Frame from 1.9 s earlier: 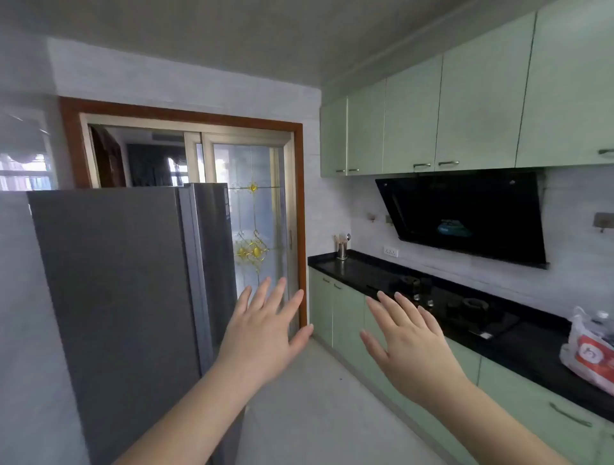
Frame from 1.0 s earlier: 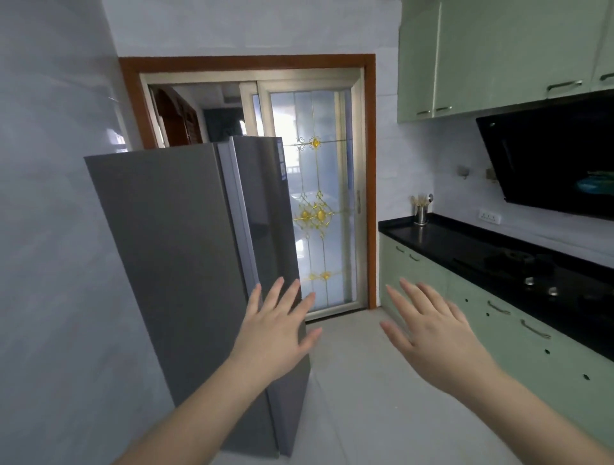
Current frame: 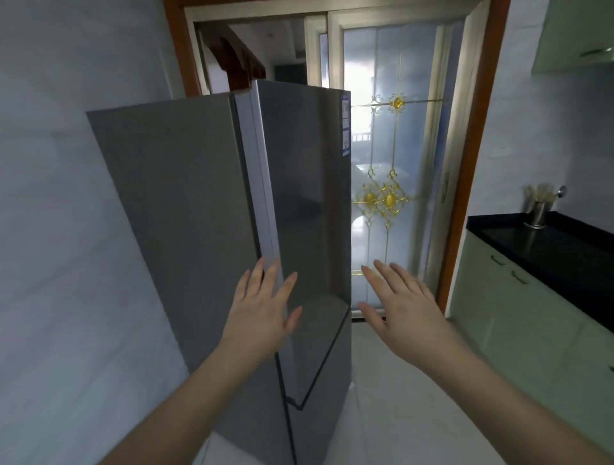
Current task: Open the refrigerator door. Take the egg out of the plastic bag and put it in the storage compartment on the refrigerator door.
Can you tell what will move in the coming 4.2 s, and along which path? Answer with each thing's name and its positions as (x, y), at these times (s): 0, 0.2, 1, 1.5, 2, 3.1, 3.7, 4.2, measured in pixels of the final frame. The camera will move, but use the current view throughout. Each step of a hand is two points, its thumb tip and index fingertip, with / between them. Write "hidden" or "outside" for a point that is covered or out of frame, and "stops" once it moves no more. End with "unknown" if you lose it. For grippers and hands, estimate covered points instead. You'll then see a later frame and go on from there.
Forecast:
gray upper refrigerator door: (307, 230) (307, 230) (309, 197) (286, 193) (275, 194) (354, 195) (417, 204) (428, 196)
left hand: (297, 308)/(286, 282) (294, 296)/(278, 276) (266, 261)/(255, 249) (292, 254)/(271, 259) (286, 259)/(272, 268) (386, 261)/(374, 272) (433, 267)/(422, 253) (457, 244)/(451, 229)
right hand: (361, 297)/(364, 263) (340, 269)/(339, 237) (276, 225)/(260, 209) (281, 226)/(262, 208) (280, 233)/(266, 211) (381, 237)/(374, 223) (473, 221)/(467, 217) (499, 214)/(495, 214)

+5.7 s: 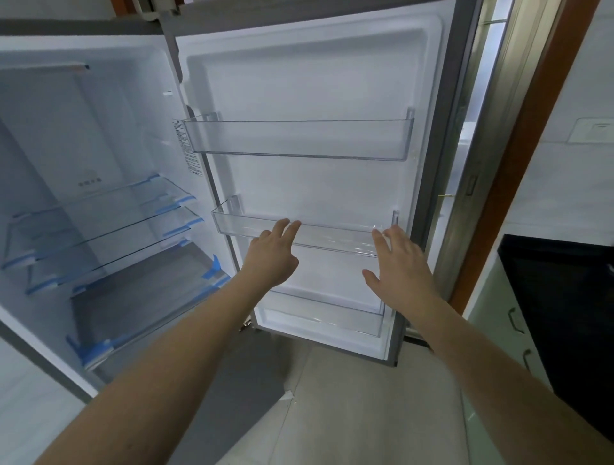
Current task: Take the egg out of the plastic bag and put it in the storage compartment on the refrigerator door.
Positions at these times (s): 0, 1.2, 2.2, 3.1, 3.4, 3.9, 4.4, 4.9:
gray upper refrigerator door: (312, 187) (246, 185) hidden hidden hidden hidden hidden hidden
left hand: (287, 254)/(295, 219) (331, 342)/(355, 315) unknown
right hand: (360, 265)/(374, 226) (393, 403)/(433, 368) unknown

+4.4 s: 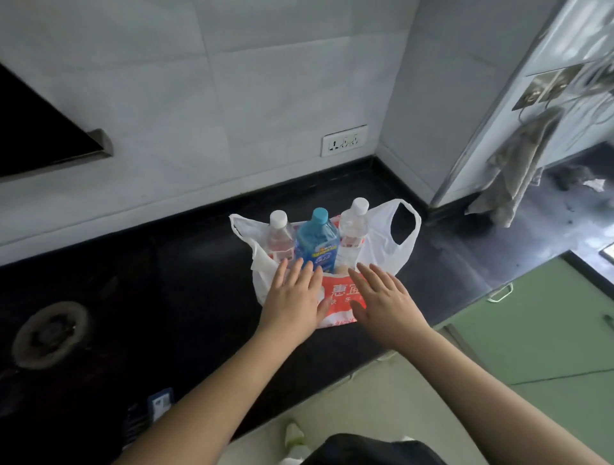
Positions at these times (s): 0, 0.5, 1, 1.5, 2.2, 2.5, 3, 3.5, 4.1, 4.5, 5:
light brown egg: hidden hidden hidden hidden hidden hidden (284, 286) (286, 292) (282, 281) (257, 282) (272, 312)
light brown egg: (342, 271) (342, 271) (342, 271) (342, 271) (342, 271) (337, 273) (335, 278) (333, 280) (340, 269) (338, 274) (351, 299)
left hand: (329, 294)/(317, 262) (324, 295)/(308, 305) (300, 309)/(291, 306) (307, 307)/(299, 301) (275, 294)/(271, 272) (272, 303)/(267, 290) (287, 292)/(273, 285) (292, 298)/(277, 285) (288, 271)/(285, 270) (252, 268)/(261, 267) (256, 299)/(271, 290)
right hand: (350, 299)/(352, 269) (355, 305)/(361, 310) (350, 307)/(354, 306) (339, 298)/(339, 297) (349, 280)/(347, 264) (344, 280)/(339, 266) (340, 278)/(337, 268) (329, 290)/(329, 271) (341, 262)/(333, 260) (349, 261)/(332, 262) (351, 282)/(332, 278)

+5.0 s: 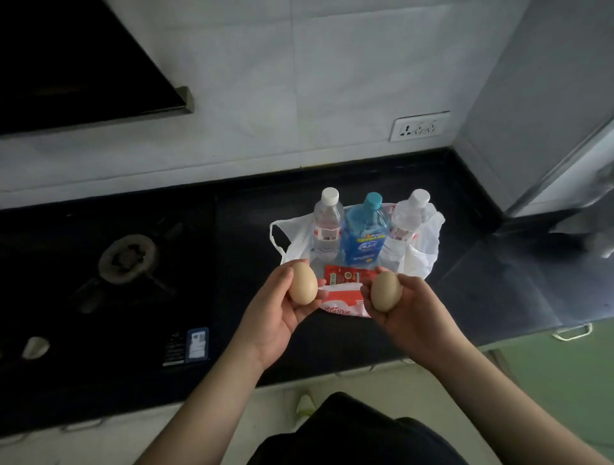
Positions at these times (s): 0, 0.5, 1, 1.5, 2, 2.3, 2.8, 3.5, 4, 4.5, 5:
light brown egg: (303, 284) (300, 369) outside hidden hidden hidden hidden hidden hidden hidden hidden
light brown egg: (386, 290) (375, 341) outside outside hidden hidden hidden hidden hidden hidden hidden
left hand: (291, 267)/(307, 263) (283, 358)/(301, 337) outside unknown
right hand: (390, 274)/(370, 266) (370, 312)/(345, 315) outside unknown

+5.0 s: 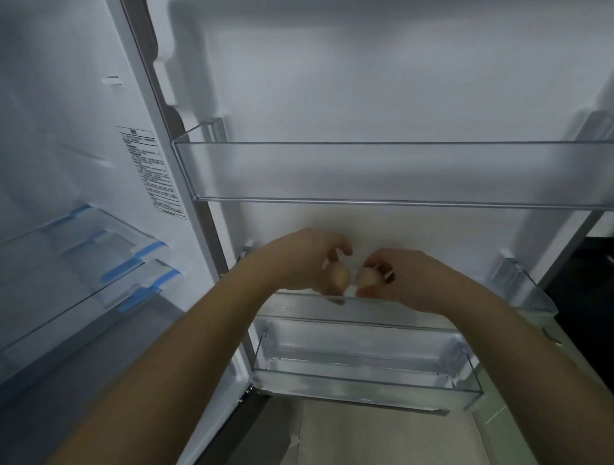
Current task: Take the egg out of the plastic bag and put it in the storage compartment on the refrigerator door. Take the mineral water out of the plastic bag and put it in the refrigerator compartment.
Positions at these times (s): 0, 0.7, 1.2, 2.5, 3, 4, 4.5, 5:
left hand: (346, 298)/(352, 250) (349, 290)/(351, 258) (340, 271)/(332, 245) outside/(404, 441) unknown
right hand: (354, 294)/(360, 271) (357, 281)/(364, 266) (378, 271)/(376, 256) outside unknown

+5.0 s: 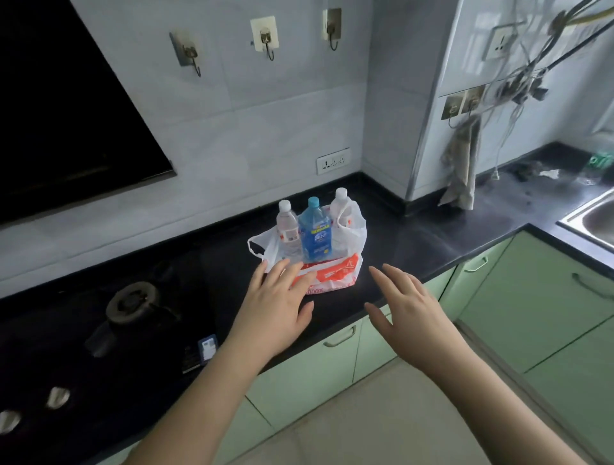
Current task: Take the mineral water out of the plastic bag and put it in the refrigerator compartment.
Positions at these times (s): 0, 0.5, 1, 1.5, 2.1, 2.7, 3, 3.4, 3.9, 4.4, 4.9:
clear water bottle with white cap: (289, 231) (289, 231) (289, 231) (289, 231) (289, 233) (288, 232) (289, 233) (280, 222) (268, 206) (250, 213) (282, 267)
clear water bottle with white cap: (342, 219) (342, 219) (342, 219) (342, 219) (342, 218) (341, 216) (343, 216) (355, 204) (346, 191) (321, 187) (349, 220)
left hand: (307, 306)/(307, 277) (310, 274)/(307, 259) (307, 254)/(305, 238) (303, 254)/(300, 250) (303, 248)/(281, 236) (306, 239)/(286, 232) (305, 242)/(287, 233) (300, 232)/(285, 226) (284, 210)/(278, 211) (263, 211)/(268, 218) (294, 265)/(286, 267)
right hand: (366, 304)/(372, 265) (341, 266)/(343, 237) (321, 248)/(322, 226) (329, 241)/(333, 234) (337, 235)/(344, 227) (331, 233)/(339, 218) (332, 230)/(340, 219) (340, 219)/(348, 213) (337, 200)/(340, 203) (322, 202)/(309, 205) (355, 230)/(331, 240)

